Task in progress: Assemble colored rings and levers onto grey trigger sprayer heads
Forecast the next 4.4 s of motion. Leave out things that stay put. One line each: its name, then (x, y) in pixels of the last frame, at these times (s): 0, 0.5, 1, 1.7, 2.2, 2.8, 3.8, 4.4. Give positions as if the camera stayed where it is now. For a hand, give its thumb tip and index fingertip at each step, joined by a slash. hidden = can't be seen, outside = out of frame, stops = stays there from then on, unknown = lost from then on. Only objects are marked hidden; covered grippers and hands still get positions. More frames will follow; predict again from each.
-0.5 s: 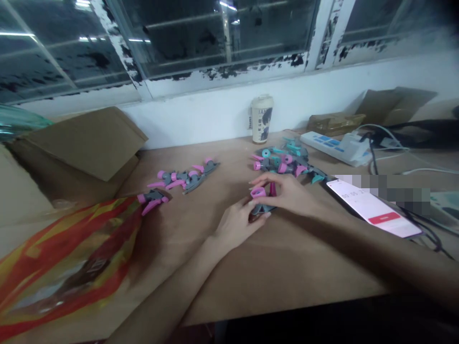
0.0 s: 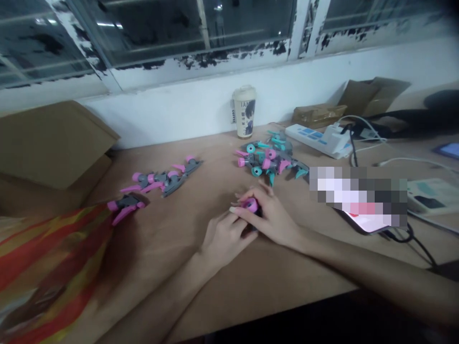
left hand: (254, 226)/(254, 215) (251, 223)/(251, 224) (239, 214)/(242, 214) (247, 219)/(243, 213) (245, 222)/(244, 217) (239, 217)/(240, 213) (241, 216)/(248, 208) (241, 213)/(247, 213)
right hand: (235, 212)/(239, 202) (248, 210)/(244, 173) (248, 219)/(237, 208) (248, 222)/(242, 212) (247, 224)/(240, 218) (247, 219)/(241, 212) (249, 221)/(241, 203) (248, 221)/(241, 208)

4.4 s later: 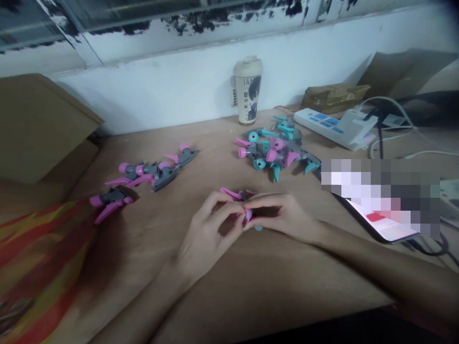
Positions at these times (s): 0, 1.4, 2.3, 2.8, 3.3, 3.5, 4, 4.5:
right hand: (247, 226)/(239, 211) (245, 230)/(240, 213) (246, 223)/(244, 200) (247, 222)/(245, 203) (245, 225)/(242, 208) stops

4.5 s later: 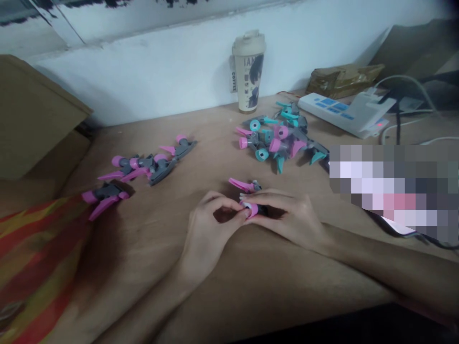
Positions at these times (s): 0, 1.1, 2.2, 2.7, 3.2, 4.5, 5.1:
left hand: (245, 211)/(243, 212) (246, 213)/(248, 211) (248, 224)/(253, 205) (246, 220)/(252, 216) (245, 218)/(248, 212) (243, 208)/(249, 224) (246, 214)/(250, 222)
right hand: (249, 218)/(241, 203) (247, 224)/(242, 204) (251, 223)/(259, 202) (251, 228)/(262, 202) (249, 227)/(263, 199) (252, 222)/(258, 198) (252, 217)/(246, 205)

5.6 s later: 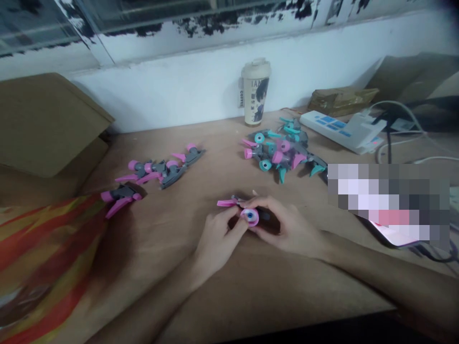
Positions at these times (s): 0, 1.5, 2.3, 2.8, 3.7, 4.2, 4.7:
grey sprayer head with pink ring and lever: (254, 152) (254, 152) (254, 152) (231, 145) stops
grey sprayer head with pink ring and lever: (248, 213) (336, 189) hidden hidden (297, 156) (300, 153) (300, 153)
grey sprayer head with pink ring and lever: (172, 173) (168, 172) (169, 174) (168, 170) (196, 184) (238, 199) (262, 222)
left hand: (247, 217)/(248, 227) (185, 181)/(175, 170) (221, 192)/(211, 177) (200, 185)/(188, 172) (219, 200)/(216, 196) (223, 200)/(228, 194) (246, 220)/(253, 207)
right hand: (254, 228)/(245, 211) (314, 160)/(311, 146) (270, 184)/(272, 148) (257, 166)/(258, 132) (283, 190)/(283, 159) (238, 203)/(237, 177) (259, 226)/(249, 209)

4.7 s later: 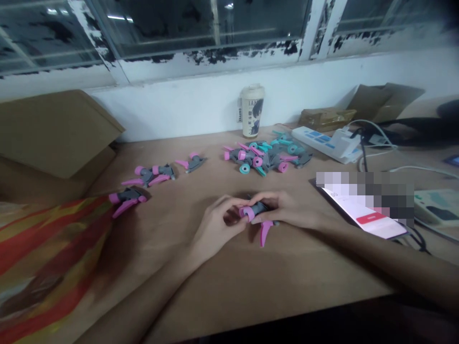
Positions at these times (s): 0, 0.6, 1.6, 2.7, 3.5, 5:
grey sprayer head with pink ring and lever: (258, 214) (260, 213) (259, 208) (269, 209) (262, 214) (262, 219)
left hand: (245, 218)/(251, 206) (245, 224)/(252, 211) (240, 214)/(244, 217) (241, 203)/(241, 210) (250, 212)/(241, 222) (254, 219)/(240, 218)
right hand: (256, 223)/(247, 209) (259, 223)/(252, 211) (252, 218)/(248, 198) (259, 220)/(257, 204) (257, 229)/(249, 207) (254, 238)/(249, 219)

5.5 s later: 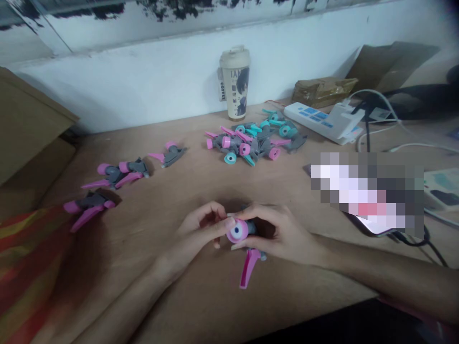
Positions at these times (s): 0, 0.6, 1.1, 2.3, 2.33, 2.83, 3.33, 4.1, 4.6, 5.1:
grey sprayer head with pink ring and lever: (245, 238) (244, 240) (244, 235) (247, 237) (248, 236) (247, 230) (248, 234) (261, 170) (250, 156) (255, 151)
grey sprayer head with pink ring and lever: (133, 169) (133, 169) (133, 169) (133, 169) (133, 169) (133, 169) (133, 169) (120, 180) (127, 179) (173, 173)
left hand: (235, 220)/(224, 223) (237, 240)/(232, 223) (236, 232)/(234, 222) (234, 232)/(239, 230) (234, 232)/(239, 230) (227, 226)/(234, 225) (244, 251)/(251, 237) (149, 183)/(135, 173) (132, 185)/(129, 182) (170, 184)/(175, 175)
right hand: (238, 251)/(231, 225) (238, 257)/(231, 233) (237, 248)/(232, 226) (240, 247)/(236, 224) (240, 246)/(236, 224) (240, 240)/(237, 214) (243, 244)/(242, 220) (252, 167)/(253, 154) (247, 156)/(249, 145) (256, 157)/(254, 145)

